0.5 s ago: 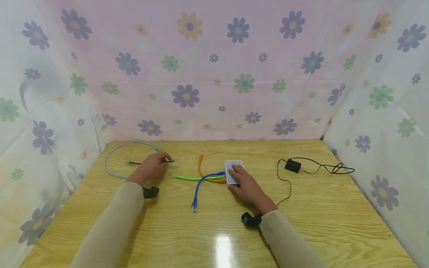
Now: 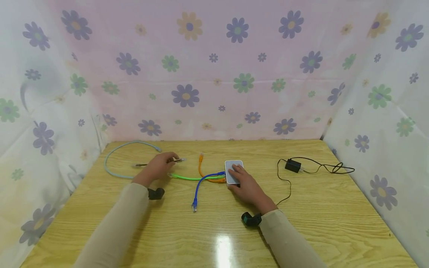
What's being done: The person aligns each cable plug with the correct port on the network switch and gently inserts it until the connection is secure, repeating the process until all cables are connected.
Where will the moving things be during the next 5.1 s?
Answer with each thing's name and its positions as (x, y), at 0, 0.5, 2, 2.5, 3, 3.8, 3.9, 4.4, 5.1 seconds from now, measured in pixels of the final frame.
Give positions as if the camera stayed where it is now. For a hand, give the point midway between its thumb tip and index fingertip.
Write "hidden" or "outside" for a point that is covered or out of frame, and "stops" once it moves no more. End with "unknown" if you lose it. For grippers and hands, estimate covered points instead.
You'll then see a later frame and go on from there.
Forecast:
short black ethernet cable: (159, 163) (165, 165) (180, 167) (183, 169) (187, 168) (191, 170) stops
left hand: (173, 161) (181, 164) (196, 168) (200, 168) (203, 168) (208, 169) (209, 170) (210, 170) (212, 171)

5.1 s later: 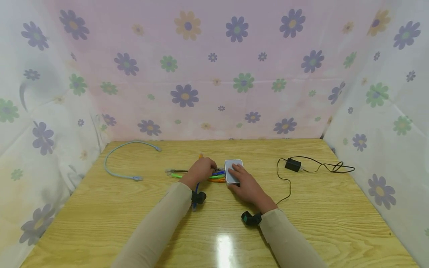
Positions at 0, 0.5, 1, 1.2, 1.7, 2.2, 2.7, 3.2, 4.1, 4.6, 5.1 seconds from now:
left hand: (212, 170) (212, 170) (213, 169) (214, 169) (214, 169) (214, 169) (215, 169) (214, 169) (208, 170) (198, 169) (185, 167)

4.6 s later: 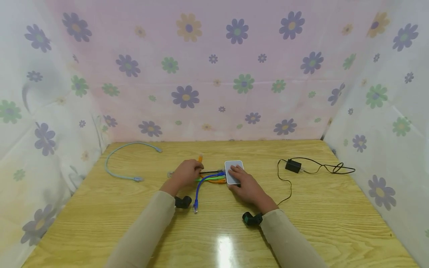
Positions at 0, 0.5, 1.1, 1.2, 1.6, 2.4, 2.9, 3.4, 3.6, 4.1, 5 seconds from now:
light blue ethernet cable: (116, 150) (116, 150) (116, 150) (116, 150) (116, 150) (116, 150) (116, 150) (115, 150) (117, 150) (122, 149) (136, 150)
left hand: (198, 169) (186, 168) (169, 169) (166, 170) (155, 173) (140, 179) (134, 179) (133, 180) (136, 179) (142, 174) (155, 173)

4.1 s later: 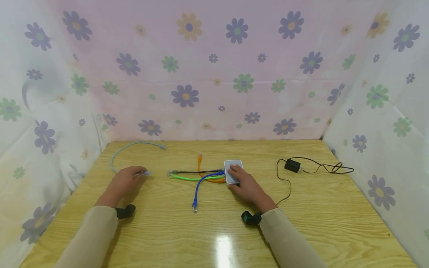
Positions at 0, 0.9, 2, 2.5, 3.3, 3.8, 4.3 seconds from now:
light blue ethernet cable: (122, 148) (135, 148) (147, 145) (149, 145) (155, 145) (161, 144) (164, 144)
left hand: (142, 173) (155, 172) (170, 168) (175, 167) (186, 167) (192, 167) (198, 168)

